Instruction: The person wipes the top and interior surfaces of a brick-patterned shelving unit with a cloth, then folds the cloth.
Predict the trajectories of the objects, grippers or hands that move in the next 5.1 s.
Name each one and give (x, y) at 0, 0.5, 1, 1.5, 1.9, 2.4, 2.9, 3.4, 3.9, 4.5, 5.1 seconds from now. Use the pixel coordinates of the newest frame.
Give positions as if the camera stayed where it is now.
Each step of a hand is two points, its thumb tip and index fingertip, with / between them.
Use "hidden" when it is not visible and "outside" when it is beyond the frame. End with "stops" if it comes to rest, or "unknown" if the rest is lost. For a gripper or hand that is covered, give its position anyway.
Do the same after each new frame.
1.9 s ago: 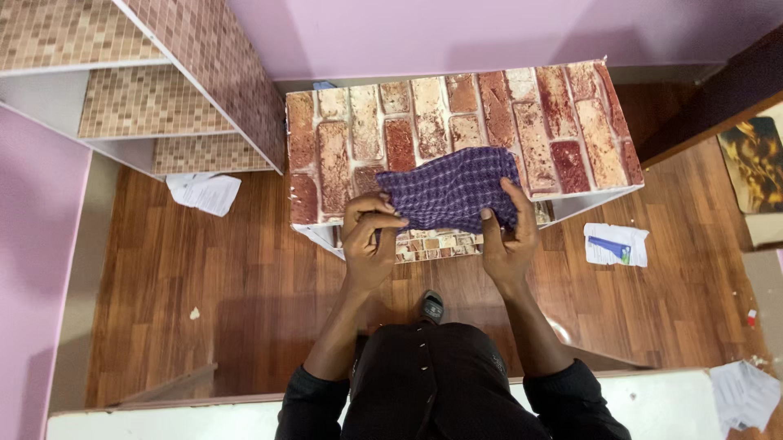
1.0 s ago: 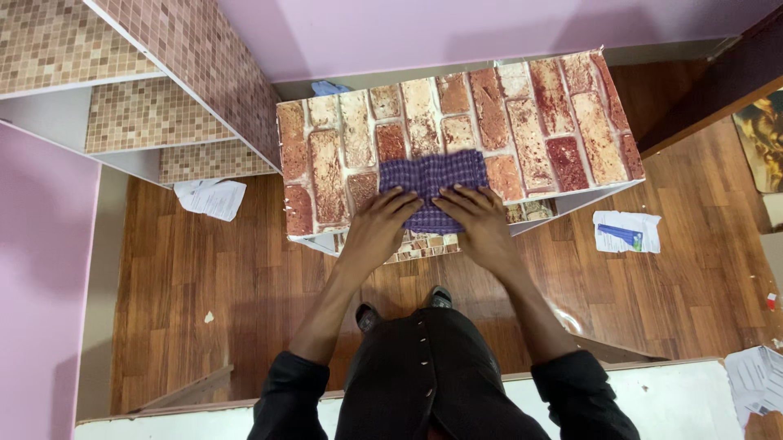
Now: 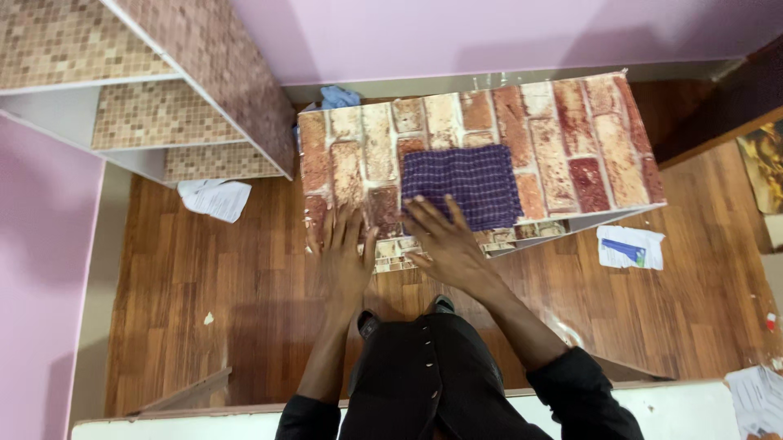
brick-patterned shelving unit: (477, 161) (467, 166) (454, 163) (457, 155) (463, 159) (463, 154) (475, 165) (475, 165) (479, 173) (470, 160) (487, 150)
left hand: (373, 231)/(360, 212) (340, 247)/(339, 213) (322, 214)/(328, 204) (335, 191)/(343, 184) (327, 169)/(339, 151) (328, 190)/(331, 149) (462, 215)/(473, 179) (593, 242)/(634, 209) (579, 228)/(618, 203) (561, 207)/(602, 176) (607, 195)/(633, 165)
right hand: (406, 255)/(400, 212) (377, 229)/(348, 211) (375, 222)/(340, 203) (383, 208)/(355, 180) (381, 187)/(352, 158) (368, 188)/(344, 159) (471, 231)/(487, 191) (603, 247)/(631, 210) (613, 244)/(630, 212) (616, 224)/(621, 189) (630, 204)/(641, 172)

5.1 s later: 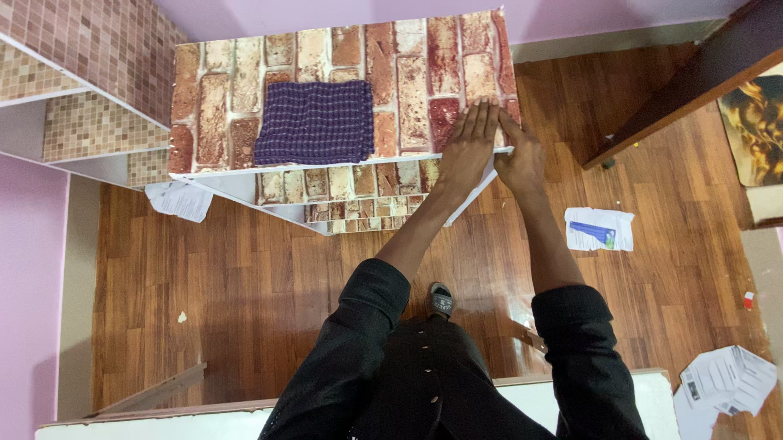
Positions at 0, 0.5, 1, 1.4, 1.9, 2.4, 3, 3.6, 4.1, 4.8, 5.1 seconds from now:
purple checked cloth: (317, 122) (317, 122) (324, 105) (329, 110) (438, 139) (467, 136) (342, 143) (221, 155) (298, 144) (474, 133) (467, 133)
left hand: (476, 140)/(489, 103) (431, 166)/(440, 140) (306, 97)/(304, 75) (313, 110)/(310, 88) (438, 141)/(433, 113) (458, 161)/(453, 127) (314, 173)/(323, 143) (193, 184)/(192, 159) (274, 170)/(280, 146) (451, 159)/(462, 129) (433, 159)/(452, 131)
right hand: (501, 147)/(502, 111) (470, 161)/(491, 99) (306, 114)/(313, 87) (319, 131)/(328, 96) (433, 155)/(442, 124) (458, 165)/(462, 123) (324, 172)/(334, 131) (216, 182)/(203, 153) (285, 173)/(284, 139) (458, 164)/(470, 125) (453, 162)/(460, 127)

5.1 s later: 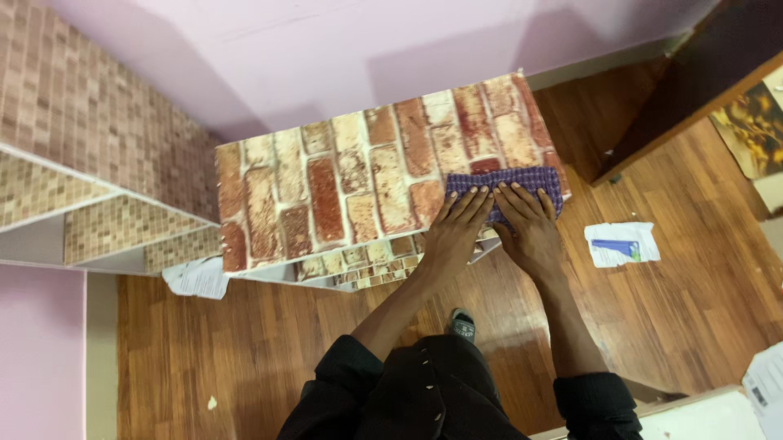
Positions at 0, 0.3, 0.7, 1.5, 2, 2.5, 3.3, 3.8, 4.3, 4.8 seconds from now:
purple checked cloth: (503, 196) (417, 214) (294, 238) (325, 229) (486, 194) (518, 189) (271, 243) (272, 250) (426, 220) (523, 200)
left hand: (473, 224)/(488, 196) (393, 246)/(402, 218) (264, 281)/(273, 245) (307, 272)/(308, 236) (460, 220)/(476, 193) (486, 220)/(504, 188) (250, 277)/(249, 248) (258, 277)/(259, 257) (404, 244)/(418, 220) (496, 230)/(514, 196)
right hand: (494, 226)/(497, 193) (413, 242)/(408, 214) (291, 263)/(282, 241) (324, 263)/(316, 230) (472, 229)/(486, 191) (505, 221)/(514, 182) (276, 267)/(257, 237) (274, 277)/(263, 245) (420, 247)/(421, 210) (511, 232)/(525, 191)

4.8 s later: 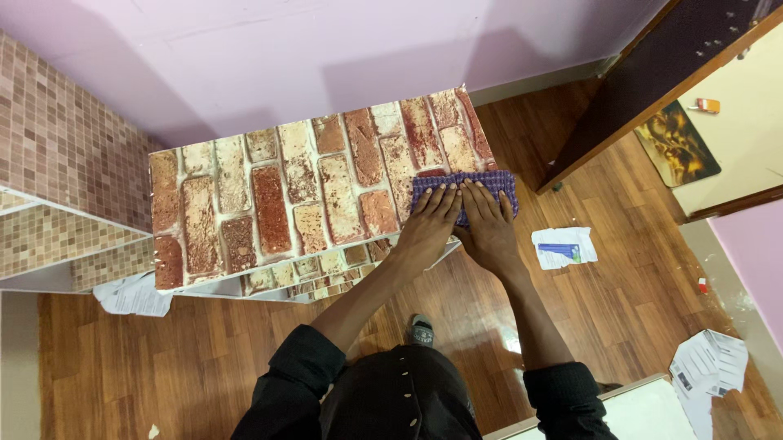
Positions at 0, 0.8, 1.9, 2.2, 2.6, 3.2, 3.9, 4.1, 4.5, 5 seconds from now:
purple checked cloth: (464, 196) (296, 230) (294, 232) (384, 219) (472, 197) (379, 218) (221, 259) (248, 247) (362, 217) (469, 197)
left hand: (440, 225)/(456, 192) (267, 269)/(276, 237) (271, 264)/(281, 235) (356, 250)/(374, 221) (449, 222)/(467, 192) (347, 247)/(367, 221) (209, 299)/(206, 267) (234, 284)/(236, 255) (335, 245)/(352, 220) (449, 226)/(459, 199)
right hand: (454, 227)/(465, 187) (289, 265)/(284, 226) (289, 265)/(286, 225) (376, 248)/(385, 211) (466, 230)/(475, 192) (373, 245)/(374, 211) (250, 286)/(215, 257) (265, 278)/(240, 246) (377, 242)/(360, 210) (475, 228)/(481, 189)

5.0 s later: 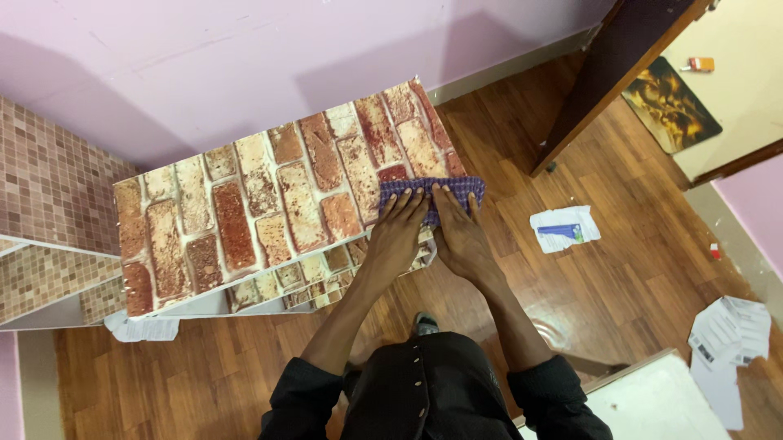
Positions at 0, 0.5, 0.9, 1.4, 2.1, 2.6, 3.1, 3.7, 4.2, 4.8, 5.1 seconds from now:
purple checked cloth: (431, 197) (418, 154) (400, 114) (400, 108) (408, 140) (374, 223) (263, 264) (277, 271) (238, 191) (287, 233) (291, 231)
left hand: (415, 228)/(423, 199) (411, 168)/(411, 142) (407, 123)/(402, 100) (412, 118)/(402, 96) (399, 157)/(396, 129) (357, 266)/(361, 232) (251, 293)/(251, 268) (241, 281)/(229, 263) (193, 218)/(175, 200) (319, 282)/(304, 257) (325, 267)/(315, 244)
right hand: (438, 228)/(439, 187) (427, 164)/(422, 133) (411, 119)/(410, 90) (410, 117)/(412, 85) (403, 151)/(410, 121) (361, 261)/(370, 219) (278, 285)/(263, 254) (306, 264)/(306, 253) (307, 184)/(299, 177) (341, 267)/(332, 257) (347, 272)/(341, 263)

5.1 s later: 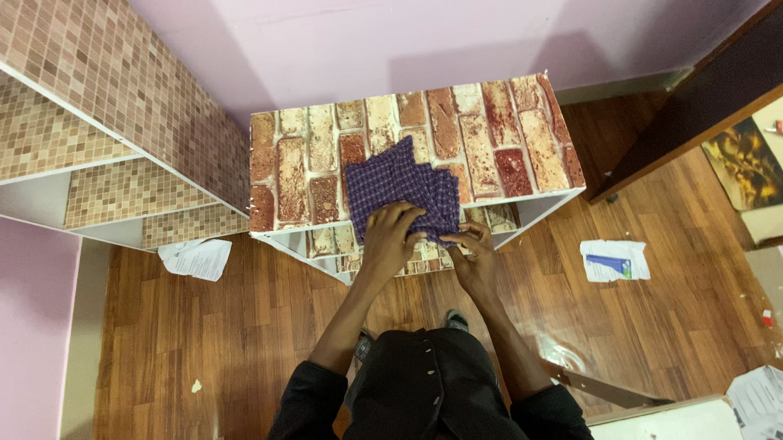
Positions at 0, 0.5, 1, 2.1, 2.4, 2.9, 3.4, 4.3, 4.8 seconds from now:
purple checked cloth: (403, 196) (407, 201) (347, 253) (341, 297) (343, 301) (344, 305) (350, 303) (357, 311) (358, 288)
left hand: (427, 235)/(423, 211) (396, 219)/(396, 213) (278, 294)/(266, 286) (334, 281)/(340, 274) (333, 278)/(323, 265) (325, 276)/(328, 267) (324, 272)/(331, 262) (363, 283)/(366, 280) (325, 267)/(326, 267)
right hand: (445, 245)/(442, 235) (454, 242)/(448, 235) (417, 262)/(415, 244) (373, 294)/(365, 297) (364, 305)/(358, 286) (374, 300)/(371, 296) (376, 278)/(375, 274) (368, 289)/(367, 274) (385, 267)/(383, 262)

